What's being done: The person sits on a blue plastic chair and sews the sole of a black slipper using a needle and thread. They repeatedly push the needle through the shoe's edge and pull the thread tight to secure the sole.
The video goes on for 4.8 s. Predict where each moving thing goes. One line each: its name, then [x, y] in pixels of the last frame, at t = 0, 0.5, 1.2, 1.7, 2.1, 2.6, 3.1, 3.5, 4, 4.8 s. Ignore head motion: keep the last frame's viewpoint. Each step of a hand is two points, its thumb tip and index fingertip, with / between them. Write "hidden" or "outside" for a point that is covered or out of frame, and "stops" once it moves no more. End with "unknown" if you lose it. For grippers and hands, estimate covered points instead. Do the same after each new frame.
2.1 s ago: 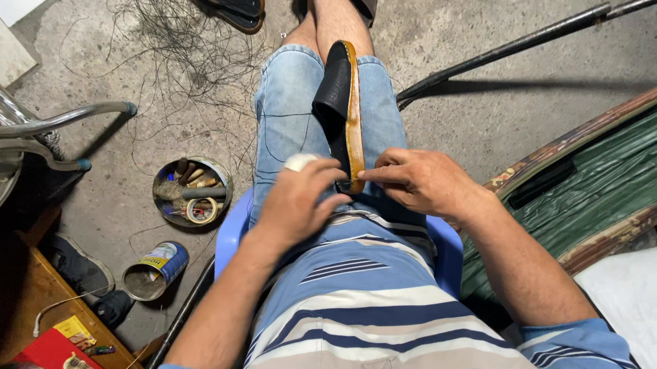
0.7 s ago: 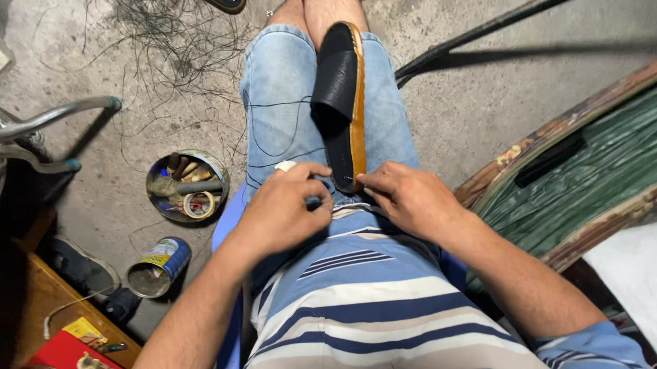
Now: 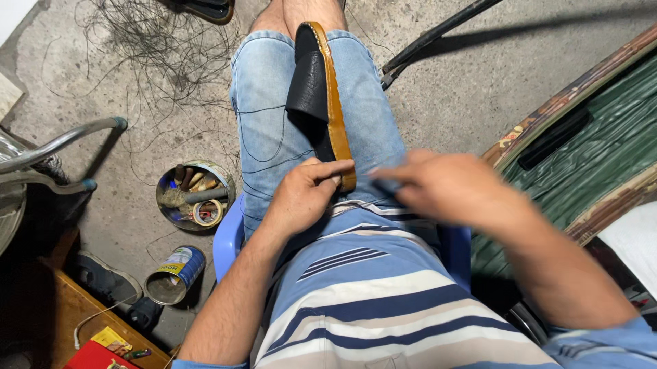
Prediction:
wooden-handled sewing awl: [367, 177] [386, 174] [627, 82] [375, 156] [390, 157] [391, 165] [368, 171] hidden hidden hidden
left hand: [333, 182]/[353, 162] [339, 193]/[344, 157] [319, 187]/[327, 181] [327, 199]/[333, 194] [324, 210]/[329, 186] [344, 191]/[344, 159] [176, 187]/[163, 166] [343, 185]/[340, 181] [351, 179]/[351, 176] [335, 173]/[338, 159]
right hand: [405, 189]/[380, 171] [361, 190]/[362, 182] [645, 32]/[641, 32] [356, 165]/[361, 161] [372, 168]/[364, 164] [372, 176]/[370, 172] [378, 182]/[351, 170] [374, 180]/[353, 173] [376, 179]/[360, 169] [366, 183]/[360, 180]

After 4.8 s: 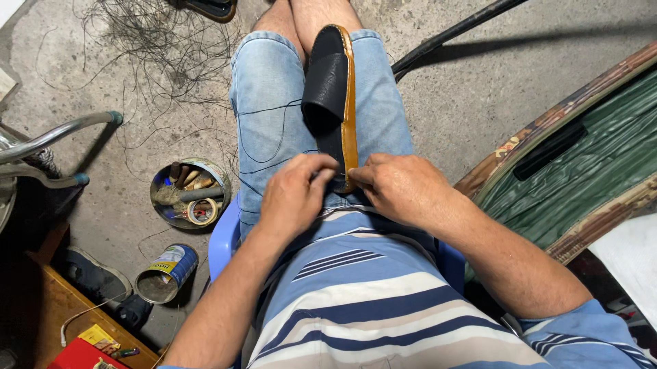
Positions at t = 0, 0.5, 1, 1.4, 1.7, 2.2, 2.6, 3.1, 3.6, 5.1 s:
wooden-handled sewing awl: hidden hidden [387, 175] [377, 179] [373, 176] [366, 170] [379, 167] [389, 172] hidden hidden
left hand: [333, 177]/[336, 164] [337, 181]/[353, 163] [345, 194]/[352, 165] [328, 205]/[324, 159] [315, 178]/[318, 169] [324, 202]/[330, 200] [232, 257]/[254, 260] [344, 189]/[342, 171] [331, 187]/[337, 180] [356, 179]/[355, 177]
right hand: [364, 188]/[357, 185] [409, 193]/[382, 171] [369, 180]/[371, 185] [351, 185]/[343, 187] [412, 127]/[414, 135] [369, 170]/[365, 159] [359, 171]/[359, 170] [366, 175]/[363, 174] [373, 178]/[368, 172] [374, 175]/[361, 169]

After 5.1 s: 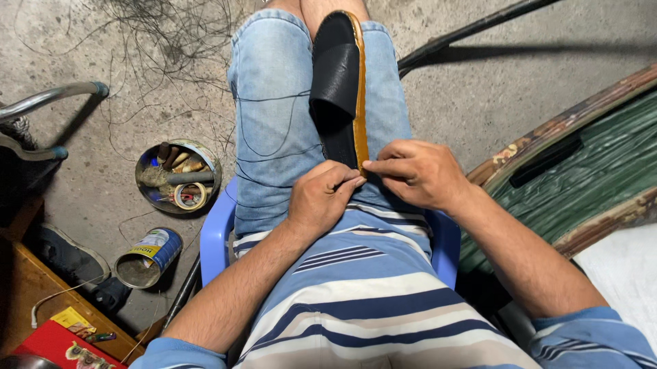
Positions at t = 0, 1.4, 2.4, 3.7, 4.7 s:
black slipper with tan sole: [339, 92] [337, 98] [342, 105] [337, 110] [339, 110]
wooden-handled sewing awl: hidden [398, 179] [464, 139] [386, 172] hidden
left hand: [361, 177]/[360, 174] [342, 182]/[355, 158] [324, 175]/[333, 158] [328, 215]/[341, 214] [240, 174]/[241, 150]
right hand: [380, 174]/[367, 167] [372, 186]/[366, 173] [435, 139]/[435, 124] [366, 175]/[371, 172] [378, 181]/[361, 162]

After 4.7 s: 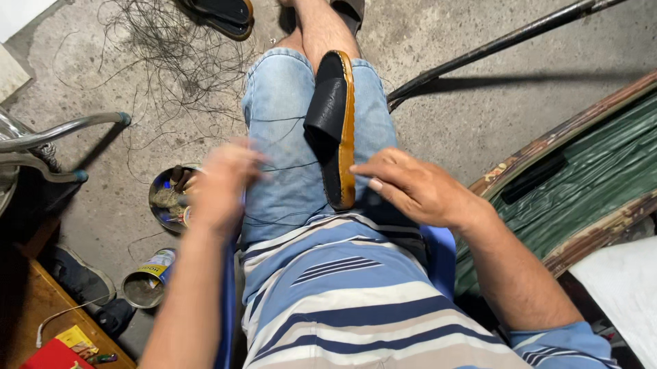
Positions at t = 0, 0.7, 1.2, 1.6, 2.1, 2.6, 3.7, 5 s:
wooden-handled sewing awl: hidden hidden hidden [352, 184] [369, 182] [386, 180] [374, 179] [386, 192]
small white thread spool: hidden hidden hidden [290, 167] hidden hidden [302, 176] [293, 163]
black sewing thread: [282, 168] [277, 168] [272, 168] [274, 164] [275, 166] [273, 163] [274, 164] [286, 145]
left hand: [246, 186]/[248, 165] [345, 198]/[343, 191] [353, 193]/[353, 189] [334, 202]/[335, 202] [342, 191]/[355, 170] [343, 195]/[355, 167] [324, 208]/[334, 211] [333, 201]/[342, 158]
right hand: [367, 187]/[352, 172] [373, 192]/[354, 183] [371, 192]/[357, 183] [368, 194]/[355, 186] [372, 195]/[355, 182] [368, 184]/[366, 183] [360, 177]/[360, 175] [364, 203]/[367, 201]

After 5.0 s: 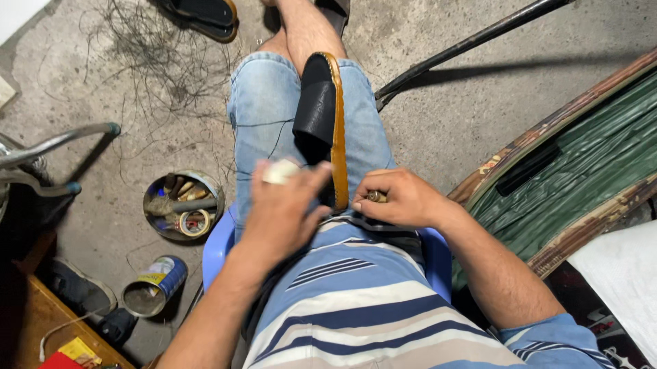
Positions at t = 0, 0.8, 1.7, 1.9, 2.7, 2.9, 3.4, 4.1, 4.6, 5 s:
wooden-handled sewing awl: [376, 196] [345, 185] [340, 181] [341, 183] [375, 175] [376, 180] [369, 180] [372, 192] [378, 154] [376, 164]
small white thread spool: [280, 172] [283, 175] [281, 177] [281, 178] hidden hidden hidden [295, 204] hidden hidden
black sewing thread: [272, 154] [260, 172] [258, 175] [260, 173] [260, 172] [261, 172] [261, 172] [259, 176] [259, 175] [262, 171]
left hand: [324, 207]/[328, 164] [317, 201]/[321, 181] [343, 191]/[343, 188] [326, 199]/[324, 200] [329, 184]/[344, 167] [329, 188]/[340, 164] [335, 197]/[341, 168] [313, 202]/[314, 169] [306, 181]/[311, 171] [312, 205]/[317, 202]
right hand: [354, 208]/[357, 205] [362, 192]/[343, 183] [358, 187]/[347, 180] [359, 190]/[347, 184] [395, 194]/[371, 178] [354, 186]/[350, 178] [350, 188]/[350, 197] [346, 199]/[346, 193] [368, 151]/[364, 156] [397, 154]/[388, 133]

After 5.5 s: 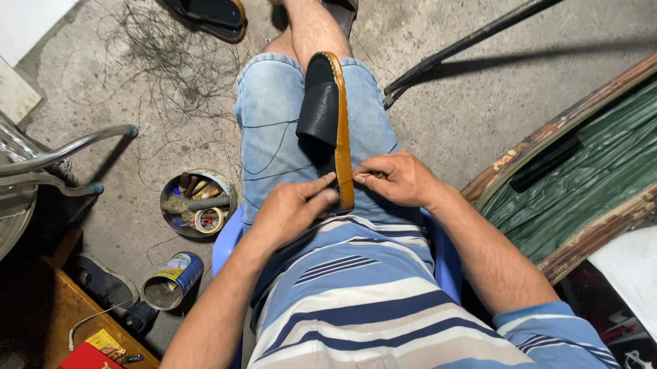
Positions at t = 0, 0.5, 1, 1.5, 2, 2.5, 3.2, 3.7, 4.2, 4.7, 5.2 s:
black slipper with tan sole: [325, 130] [322, 132] [324, 128] [325, 125] [324, 127] [330, 126] [324, 128] [322, 128] [324, 128] [332, 138] [339, 132]
wooden-handled sewing awl: [378, 174] [358, 174] [345, 180] [346, 180] [346, 180] [349, 177] [379, 170] [366, 182] [554, 104] [383, 188] [392, 185]
small white thread spool: hidden hidden hidden hidden hidden hidden hidden [299, 207] [295, 194] [290, 180] hidden
left hand: [330, 201]/[333, 176] [245, 168]/[250, 168] [337, 195]/[333, 181] [348, 188]/[347, 183] [339, 194]/[340, 192] [335, 184]/[336, 170] [340, 194]/[344, 164] [319, 204]/[309, 160] [301, 192]/[304, 177] [331, 210]/[336, 208] [339, 201]/[347, 181]
right hand: [356, 180]/[354, 178] [361, 180]/[346, 170] [365, 184]/[348, 179] [368, 191]/[354, 183] [362, 189]/[351, 181] [361, 186]/[350, 178] [357, 179]/[357, 177] [346, 189]/[332, 184] [570, 66]/[574, 64] [365, 187]/[363, 185] [370, 187]/[369, 186]

